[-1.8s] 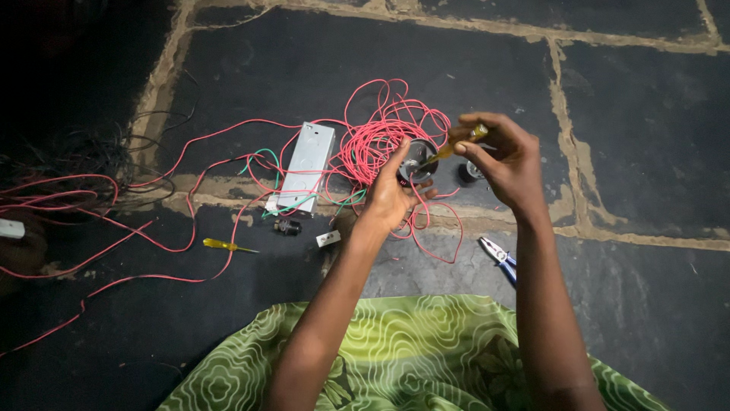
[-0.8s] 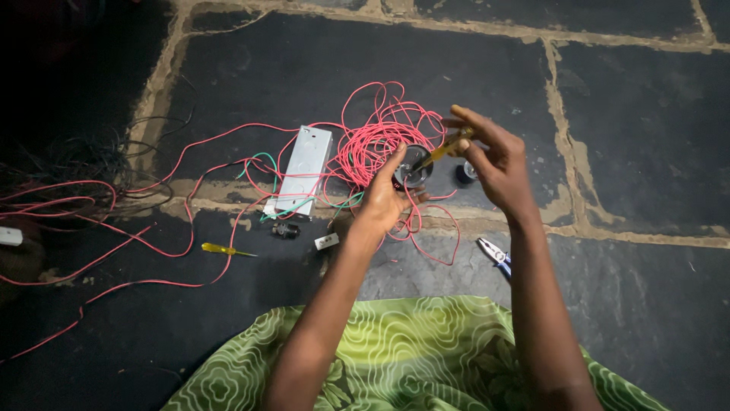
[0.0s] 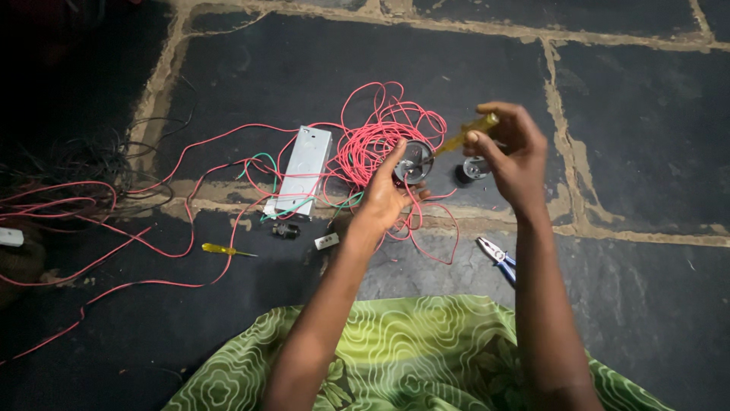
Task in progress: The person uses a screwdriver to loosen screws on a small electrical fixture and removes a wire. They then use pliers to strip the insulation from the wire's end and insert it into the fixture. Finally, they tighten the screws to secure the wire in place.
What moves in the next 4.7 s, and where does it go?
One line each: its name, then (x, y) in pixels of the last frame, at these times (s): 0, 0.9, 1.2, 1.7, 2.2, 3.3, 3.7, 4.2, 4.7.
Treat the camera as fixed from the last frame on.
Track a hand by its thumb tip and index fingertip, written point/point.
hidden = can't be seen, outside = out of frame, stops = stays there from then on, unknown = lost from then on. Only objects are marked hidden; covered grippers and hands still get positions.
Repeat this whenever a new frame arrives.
yellow-handled screwdriver: (456, 140) (448, 147) (446, 147) (443, 149) (444, 149) (451, 149) (447, 149) (442, 150) (436, 149)
left hand: (399, 144)/(419, 155) (399, 141)/(422, 153) (399, 142)/(421, 154) (396, 142)/(417, 154) (397, 143)/(418, 156) (396, 140)/(418, 154) (397, 140)/(418, 153) (395, 143)/(414, 153) (382, 157)/(402, 150)
right hand: (471, 133)/(480, 109) (459, 134)/(475, 122) (451, 142)/(462, 116) (465, 139)/(467, 116) (464, 136)/(460, 118) (478, 131)/(479, 125) (466, 133)/(470, 125) (465, 137)/(458, 118) (459, 138)/(461, 133)

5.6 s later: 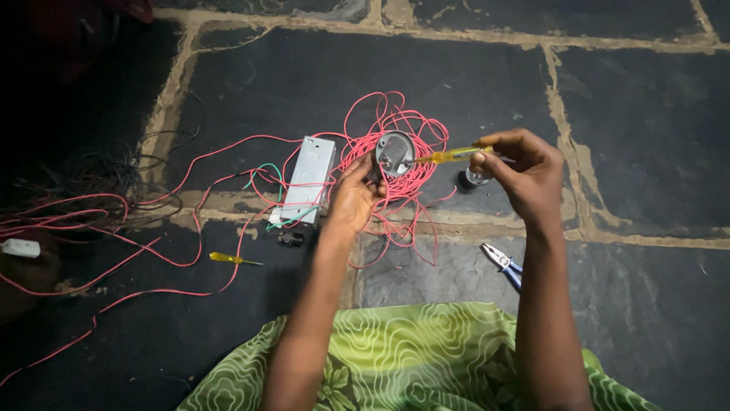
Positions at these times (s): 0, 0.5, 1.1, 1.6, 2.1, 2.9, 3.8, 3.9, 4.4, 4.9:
yellow-handled screwdriver: (447, 155) (443, 156) (435, 156) (432, 160) (432, 165) stops
right hand: (480, 155)/(483, 142) (469, 157)/(474, 143) (460, 158)/(463, 148) (455, 167)/(449, 151) (446, 168)/(448, 153) (441, 173)/(443, 152) (435, 171)/(432, 156) (435, 176)/(431, 155) (428, 170)/(436, 161) (430, 177)/(442, 157)

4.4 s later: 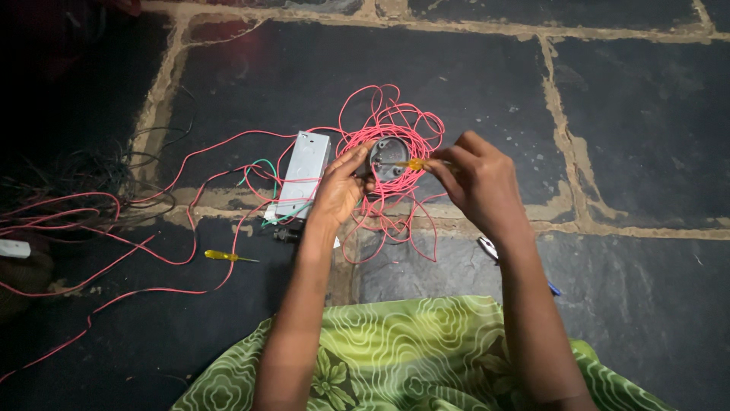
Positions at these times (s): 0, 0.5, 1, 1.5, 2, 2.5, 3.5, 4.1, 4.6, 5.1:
round black electrical fixture: (388, 159) (390, 156) (391, 158) (392, 159) (394, 161) (393, 159) (396, 159) (397, 161) (393, 157) (408, 162)
yellow-handled screwdriver: (420, 164) (425, 163) (423, 166) (424, 166) (420, 168) (426, 168) (426, 171) (428, 171) (459, 131) (418, 168)
left hand: (360, 153)/(374, 144) (360, 151)/(374, 141) (363, 149)/(377, 143) (363, 149)/(379, 143) (367, 152)/(379, 145) (364, 148)/(378, 142) (369, 149)/(382, 142) (371, 151)/(383, 144) (366, 147)/(380, 141) (383, 155)/(396, 150)
right hand: (426, 164)/(434, 155) (428, 171)/(440, 151) (423, 171)/(434, 154) (428, 173)/(445, 160) (425, 169)/(445, 164) (430, 175)/(446, 153) (422, 182)/(440, 159) (428, 177)/(442, 168) (469, 149)/(470, 128) (405, 174)/(408, 164)

